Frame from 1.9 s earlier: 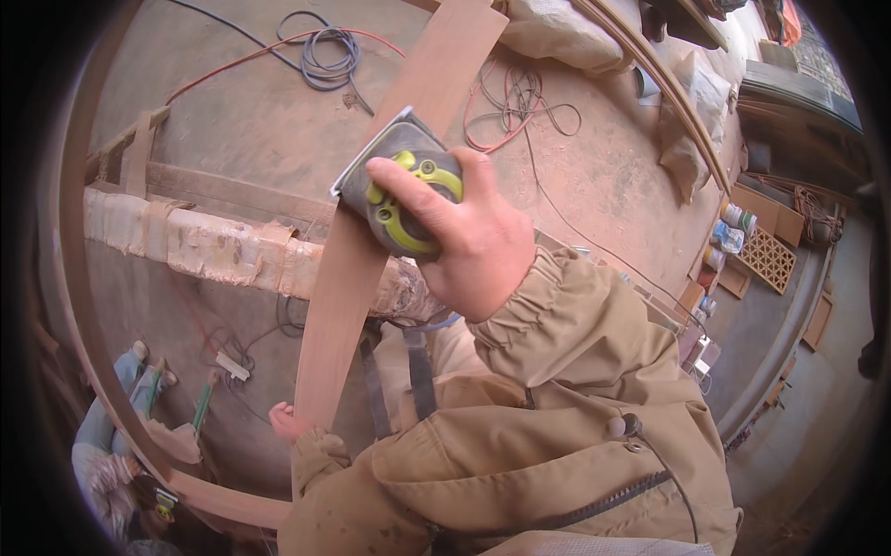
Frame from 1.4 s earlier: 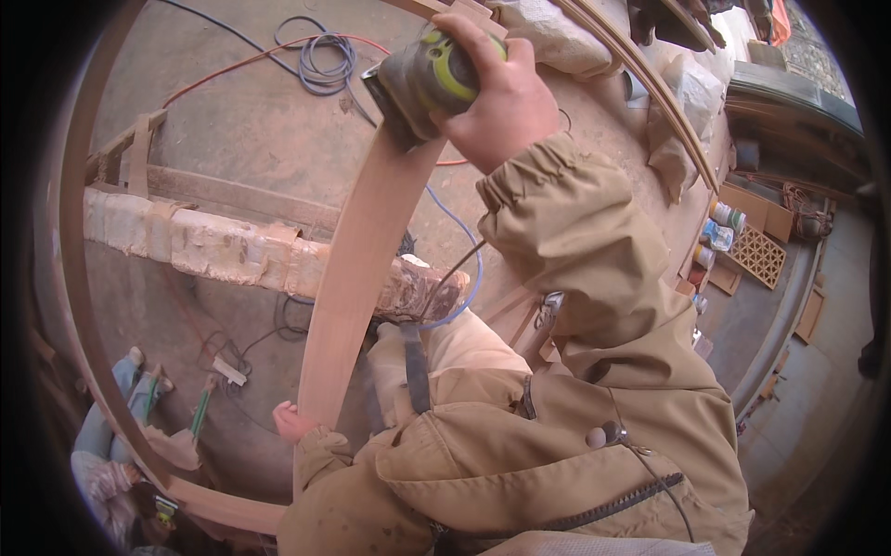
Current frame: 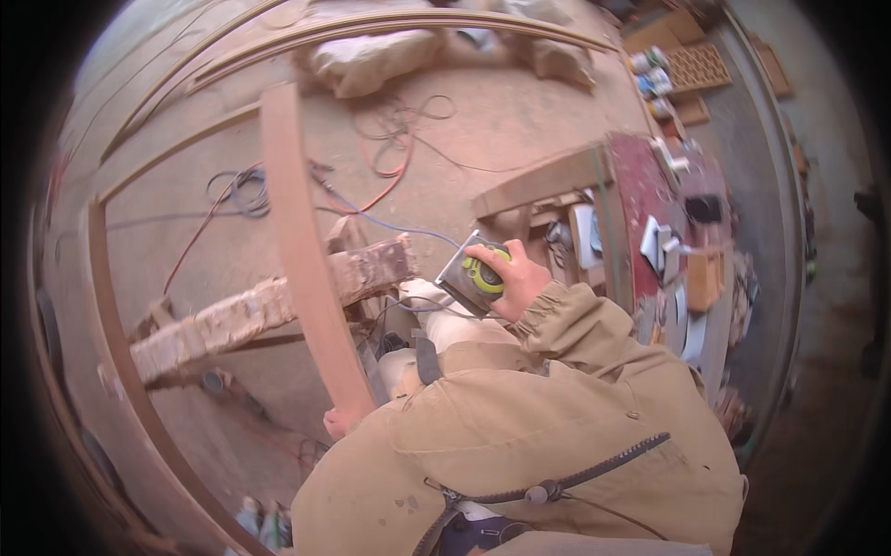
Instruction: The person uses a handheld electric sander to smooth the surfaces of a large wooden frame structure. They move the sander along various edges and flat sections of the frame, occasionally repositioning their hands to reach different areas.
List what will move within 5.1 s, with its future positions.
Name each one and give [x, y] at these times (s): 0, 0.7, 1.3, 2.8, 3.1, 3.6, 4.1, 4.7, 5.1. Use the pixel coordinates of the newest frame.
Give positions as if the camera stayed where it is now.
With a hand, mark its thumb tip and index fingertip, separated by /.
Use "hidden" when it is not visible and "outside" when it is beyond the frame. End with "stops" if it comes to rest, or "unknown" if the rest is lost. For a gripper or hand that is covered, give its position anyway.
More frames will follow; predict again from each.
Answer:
green and gray electric palm sander: [475, 272] [579, 370] [596, 338] [459, 175] [398, 162] [422, 132] [422, 134] [384, 132] [269, 113]
small white glue bottle with thin nozzle: [686, 250] [686, 250] [686, 250] [350, 269] [331, 275] [327, 168] [362, 189] [352, 251] [321, 312]
left hand: [323, 411]/[326, 409] [457, 287]/[456, 283] [655, 262]/[656, 246] [359, 263]/[352, 267] [335, 264]/[327, 273] [332, 165]/[311, 170] [367, 182]/[345, 183] [355, 243]/[336, 250] [321, 299]/[313, 309]
right hand: [484, 296]/[465, 255] [567, 385]/[595, 354] [587, 367]/[609, 336] [486, 185]/[471, 129] [427, 164]/[396, 119] [444, 129]/[413, 96] [444, 131]/[415, 99] [410, 128]/[375, 94] [288, 104]/[257, 78]

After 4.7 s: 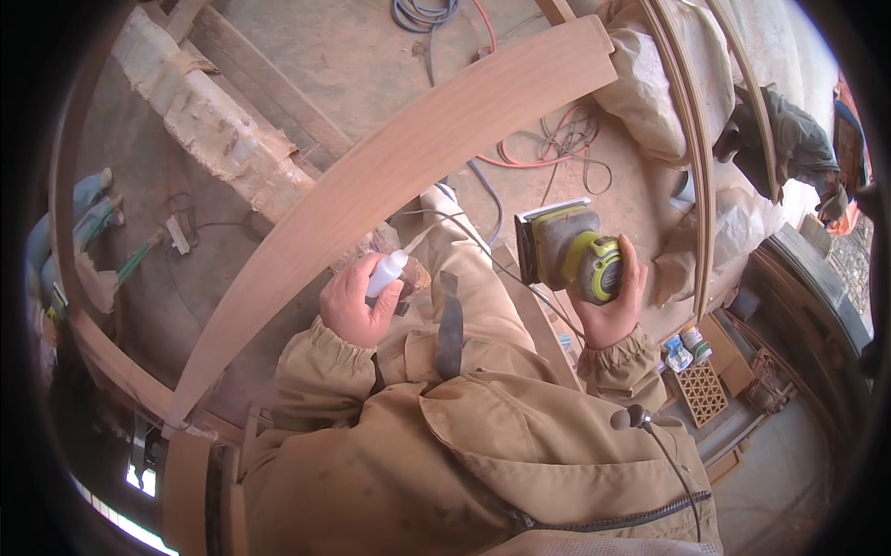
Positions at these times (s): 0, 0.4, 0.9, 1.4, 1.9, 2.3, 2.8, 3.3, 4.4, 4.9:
green and gray electric palm sander: [568, 252] [585, 87] [341, 240] [518, 108] [406, 176] [460, 162] [627, 204] [575, 248] [601, 215] [516, 116]
small white glue bottle with thin nozzle: [387, 271] [294, 267] [215, 276] [244, 272] [253, 274] [258, 275] [405, 246] [425, 216] [410, 230] [301, 223]
left hand: [398, 283]/[378, 255] [307, 270]/[292, 251] [225, 282]/[219, 263] [255, 280]/[245, 256] [265, 282]/[251, 255] [273, 283]/[258, 253] [423, 256]/[400, 246] [441, 221]/[414, 224] [423, 235]/[400, 235] [317, 228]/[297, 209]
right hand: [577, 285]/[623, 235] [606, 126]/[665, 58] [348, 301]/[291, 267] [533, 150]/[577, 60] [417, 238]/[387, 161] [479, 214]/[464, 146] [636, 236]/[680, 195] [585, 284]/[619, 238] [610, 256]/[658, 210] [533, 162]/[576, 74]

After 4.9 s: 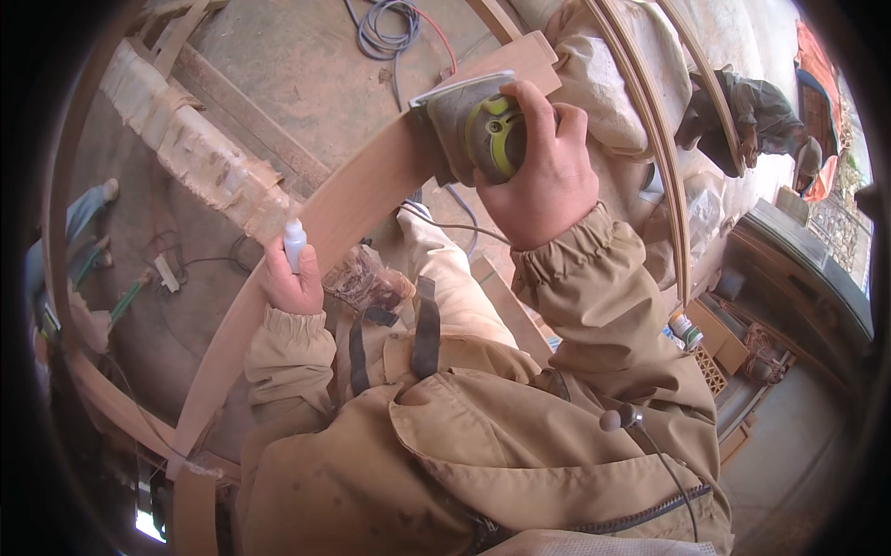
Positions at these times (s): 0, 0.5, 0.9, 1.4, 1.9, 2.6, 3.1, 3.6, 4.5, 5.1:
green and gray electric palm sander: [473, 129] [451, 122] [447, 115] [485, 91] [401, 152] [390, 174] [405, 148] [556, 52] [466, 121] [541, 83]
small white glue bottle with thin nozzle: [294, 242] [287, 230] [290, 222] [291, 223] [280, 226] [271, 228] [265, 229] [268, 226] [264, 226] [223, 330]
left hand: [309, 244]/[289, 230] [299, 233]/[279, 218] [302, 229]/[282, 212] [304, 227]/[285, 210] [294, 227]/[276, 213] [281, 231]/[263, 220] [275, 236]/[256, 225] [282, 231]/[263, 218] [272, 233]/[255, 221] [233, 330]/[231, 321]
right hand: [493, 167]/[519, 87] [475, 141]/[490, 65] [475, 142]/[478, 65] [506, 123]/[512, 45] [427, 191]/[413, 120] [402, 213]/[375, 157] [420, 189]/[395, 128] [565, 73]/[608, 17] [475, 155]/[482, 82] [555, 108]/[580, 38]

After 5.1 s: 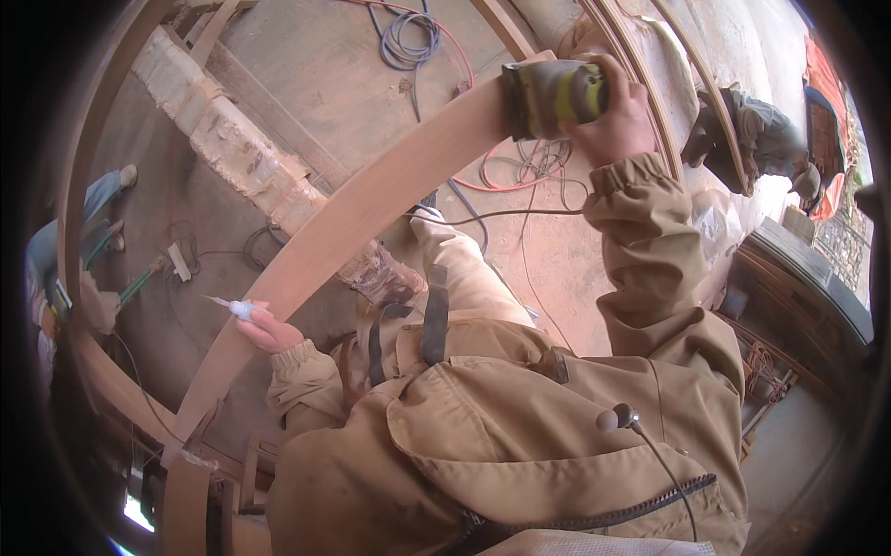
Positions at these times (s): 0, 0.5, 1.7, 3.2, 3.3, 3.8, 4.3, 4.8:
green and gray electric palm sander: [551, 99] [429, 172] [265, 427] [186, 432] [183, 434] [175, 441] [206, 446] [257, 487]
small white glue bottle with thin nozzle: [241, 310] [303, 378] [299, 467] [248, 486] [236, 485] [212, 477] [199, 463] [181, 461]
left hand: [252, 310]/[249, 303] [310, 380]/[307, 373] [298, 468]/[301, 460] [245, 488]/[247, 481] [234, 486]/[236, 481] [211, 477]/[211, 473] [202, 461]/[201, 461] [182, 462]/[182, 457]
right hand: [563, 121]/[587, 59] [456, 187]/[436, 124] [283, 427]/[252, 423] [190, 431]/[176, 431] [189, 434]/[175, 434] [179, 444]/[166, 442] [218, 451]/[200, 454] [267, 488]/[261, 505]

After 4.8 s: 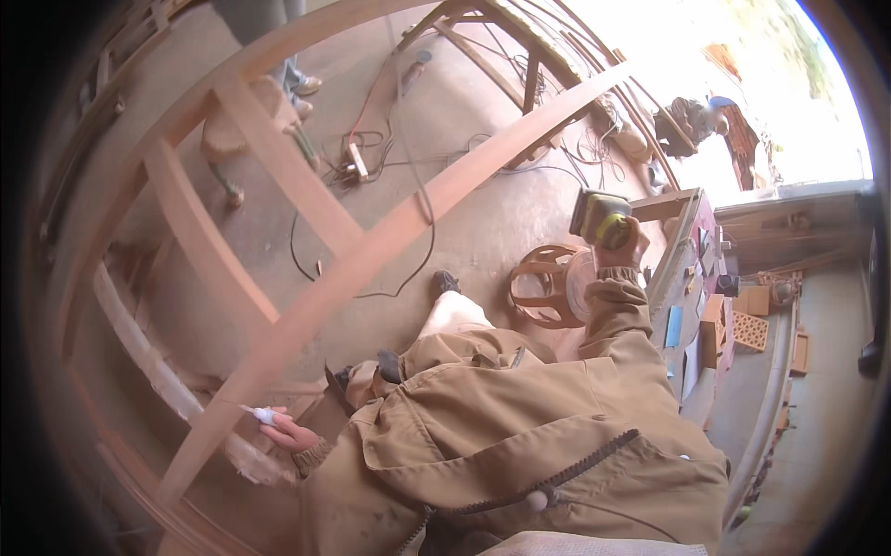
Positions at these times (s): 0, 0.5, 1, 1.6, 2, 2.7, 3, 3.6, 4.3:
green and gray electric palm sander: [601, 221] [722, 186] [785, 346] [641, 91] [438, 225] [332, 330] [284, 311] [290, 287] [266, 294]
small white glue bottle with thin nozzle: [265, 416] [371, 249] [448, 178] [405, 346] [372, 474] [309, 506] [268, 479] [217, 453] [197, 449]
left hand: [273, 413]/[270, 409] [389, 249]/[375, 243] [457, 183]/[447, 178] [420, 341]/[402, 341] [378, 471]/[372, 468] [312, 504]/[306, 501] [266, 468]/[266, 469] [217, 442]/[216, 440] [192, 439]/[195, 441]
right hand: [603, 238]/[628, 213] [723, 199]/[736, 184] [770, 334]/[781, 350] [628, 103]/[609, 102] [468, 218]/[444, 179] [356, 331]/[315, 307] [313, 319]/[274, 296] [316, 287]/[277, 259] [286, 289]/[249, 260]

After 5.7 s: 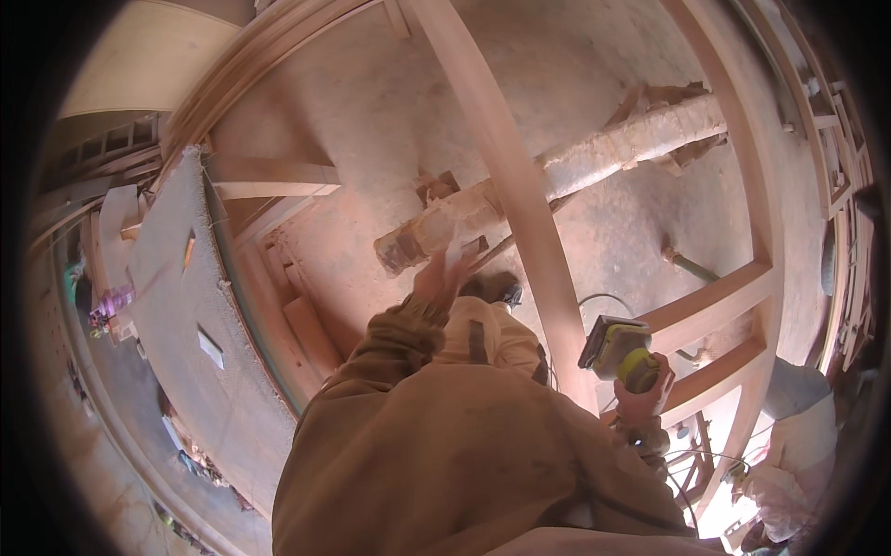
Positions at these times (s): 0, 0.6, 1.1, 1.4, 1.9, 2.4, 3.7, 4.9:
green and gray electric palm sander: [620, 353] [571, 339] [451, 339] [434, 311] [398, 263] [370, 192] [453, 59] [459, 59]
small white glue bottle with thin nozzle: [454, 256] [402, 218] [384, 133] [379, 104] [411, 77] [409, 65] [463, 2] [465, 8]
left hand: [457, 259]/[453, 255] [404, 222]/[405, 215] [384, 136]/[380, 136] [384, 108]/[379, 107] [411, 82]/[411, 74] [407, 72]/[409, 64] [465, 8]/outside [468, 19]/[468, 8]
right hand: [621, 382]/[654, 353] [562, 369]/[604, 346] [437, 365]/[481, 361] [421, 342]/[463, 337] [374, 285]/[416, 287] [340, 215]/[383, 209] [430, 71]/[472, 57] [430, 72]/[476, 60]

